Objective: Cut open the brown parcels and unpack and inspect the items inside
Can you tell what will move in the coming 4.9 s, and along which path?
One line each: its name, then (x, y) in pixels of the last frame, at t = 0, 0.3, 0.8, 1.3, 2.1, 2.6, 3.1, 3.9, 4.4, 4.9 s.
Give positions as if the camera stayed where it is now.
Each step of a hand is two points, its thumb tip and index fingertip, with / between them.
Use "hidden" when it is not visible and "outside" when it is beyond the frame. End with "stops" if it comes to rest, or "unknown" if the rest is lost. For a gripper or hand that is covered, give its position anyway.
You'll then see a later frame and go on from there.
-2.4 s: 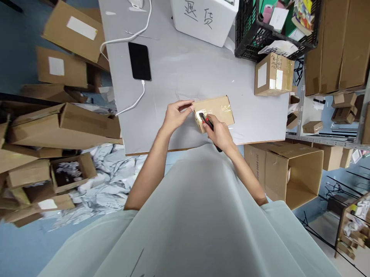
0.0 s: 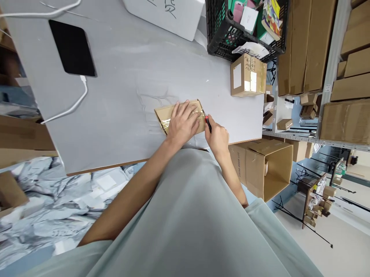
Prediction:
small brown cardboard box: (180, 118) (179, 118) (180, 119) (182, 121) (185, 121) (184, 124) (209, 118) (187, 124) (188, 124) (193, 124)
red and black utility knife: (209, 126) (207, 124) (206, 122) (211, 138) (220, 137) (223, 133) (231, 129) (181, 129) (180, 126) (210, 123)
left hand: (201, 120)/(204, 116) (201, 120)/(205, 115) (201, 120)/(205, 116) (202, 121)/(206, 119) (204, 124)/(205, 113) (205, 133)/(200, 101) (199, 137)/(188, 101) (178, 144)/(162, 110) (176, 144)/(163, 112) (180, 141)/(166, 111)
right hand: (207, 125)/(208, 115) (206, 123)/(207, 114) (205, 123)/(206, 119) (210, 138)/(211, 133) (220, 138)/(216, 134) (223, 134)/(219, 130) (231, 130)/(226, 126) (182, 130)/(185, 131) (180, 129)/(182, 129) unknown

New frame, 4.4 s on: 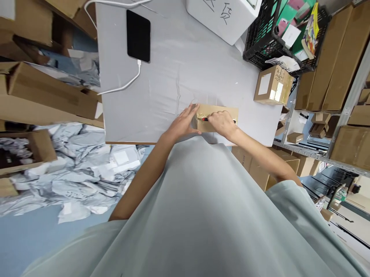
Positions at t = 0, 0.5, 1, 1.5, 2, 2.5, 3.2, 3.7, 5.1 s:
small brown cardboard box: (217, 119) (220, 119) (217, 119) (219, 120) (233, 120) (231, 119) (229, 119) (232, 122) (230, 117)
red and black utility knife: (212, 119) (234, 122) (250, 123) (260, 134) (251, 135) (227, 131) (223, 131) (223, 136) (247, 125)
left hand: (203, 134)/(198, 104) (207, 133)/(200, 103) (207, 132)/(197, 103) (231, 132)/(240, 110) (222, 136)/(222, 106) (216, 112)/(216, 109) (216, 113)/(218, 110) (218, 115)/(218, 113) (243, 124)/(246, 119)

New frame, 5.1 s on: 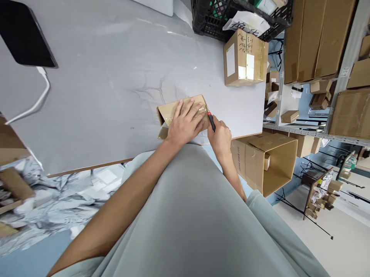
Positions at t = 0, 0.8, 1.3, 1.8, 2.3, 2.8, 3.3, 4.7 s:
small brown cardboard box: (183, 116) (186, 119) (185, 118) (188, 120) (191, 119) (191, 121) (191, 121) (165, 119)
red and black utility knife: (212, 122) (218, 136) (212, 122) (215, 131) (220, 140) (209, 148) (218, 135) (224, 126)
left hand: (204, 121)/(209, 113) (206, 123)/(210, 119) (206, 123)/(211, 117) (208, 124)/(211, 121) (206, 120)/(207, 119) (197, 137)/(194, 138) (173, 134)/(168, 132) (148, 124)/(140, 110)
right hand: (211, 124)/(211, 116) (217, 139)/(214, 136) (211, 125)/(210, 120) (216, 135)/(214, 135) (216, 143)/(213, 143) (206, 153)/(201, 149) (215, 137)/(213, 129) (192, 126)/(191, 120)

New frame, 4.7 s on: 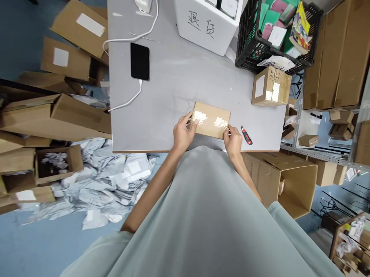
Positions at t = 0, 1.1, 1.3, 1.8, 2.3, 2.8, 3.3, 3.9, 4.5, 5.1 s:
small brown cardboard box: (210, 120) (202, 123) (204, 123) (204, 124) (203, 126) (201, 129) (202, 126) (201, 126) (203, 128) (204, 131)
left hand: (198, 122)/(194, 112) (179, 123)/(177, 127) (183, 121)/(179, 127) (186, 124)/(181, 128) (180, 120)/(175, 125) (184, 122)/(179, 125) (182, 138)/(175, 128) (186, 142)/(186, 126) (177, 134)/(171, 122) (202, 128)/(207, 122)
right hand: (227, 128)/(225, 125) (218, 130)/(222, 133) (230, 129)/(229, 132) (241, 136)/(245, 132) (222, 133)/(221, 138) (212, 132)/(216, 124) (225, 119)/(226, 122) (222, 112)/(221, 108) (224, 139)/(223, 135) (215, 133)/(211, 128)

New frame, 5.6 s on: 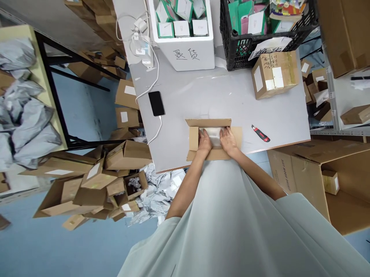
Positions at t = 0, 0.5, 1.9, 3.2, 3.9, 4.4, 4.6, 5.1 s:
small brown cardboard box: (212, 139) (212, 139) (212, 139) (213, 135) (196, 140) (183, 143) (182, 145) (183, 147)
translucent yellowish plastic packet: (214, 136) (212, 137) (209, 130) (204, 108) stops
right hand: (222, 139)/(219, 130) (219, 141)/(219, 128) (214, 141)/(216, 138) (233, 120)/(240, 113) (216, 139)/(222, 143) (203, 144)/(211, 147) (200, 145)/(205, 148) (201, 148)/(202, 145)

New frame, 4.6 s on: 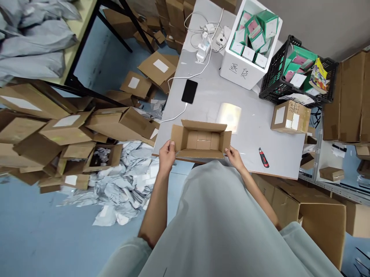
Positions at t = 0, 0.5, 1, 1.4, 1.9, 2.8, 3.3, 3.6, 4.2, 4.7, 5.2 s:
small brown cardboard box: (202, 140) (201, 142) (200, 143) (200, 141) (201, 144) (200, 145) (199, 145) (189, 142) (180, 140) (179, 135) (179, 135)
left hand: (174, 141)/(178, 142) (176, 142)/(177, 148) (174, 142)/(174, 149) (173, 141)/(172, 147) (170, 145)/(174, 146) (173, 145)/(176, 143) (174, 147)/(177, 144) (164, 147)/(168, 143) (199, 140)/(197, 128) (229, 125)/(223, 117) (225, 129)/(217, 121)
right hand: (224, 147)/(224, 152) (222, 150)/(220, 148) (221, 154)/(218, 154) (221, 154)/(220, 156) (223, 153)/(222, 158) (221, 157)/(221, 161) (219, 157)/(217, 159) (211, 154)/(208, 153) (222, 150)/(217, 145) (244, 152)/(236, 151) (254, 156)/(243, 155)

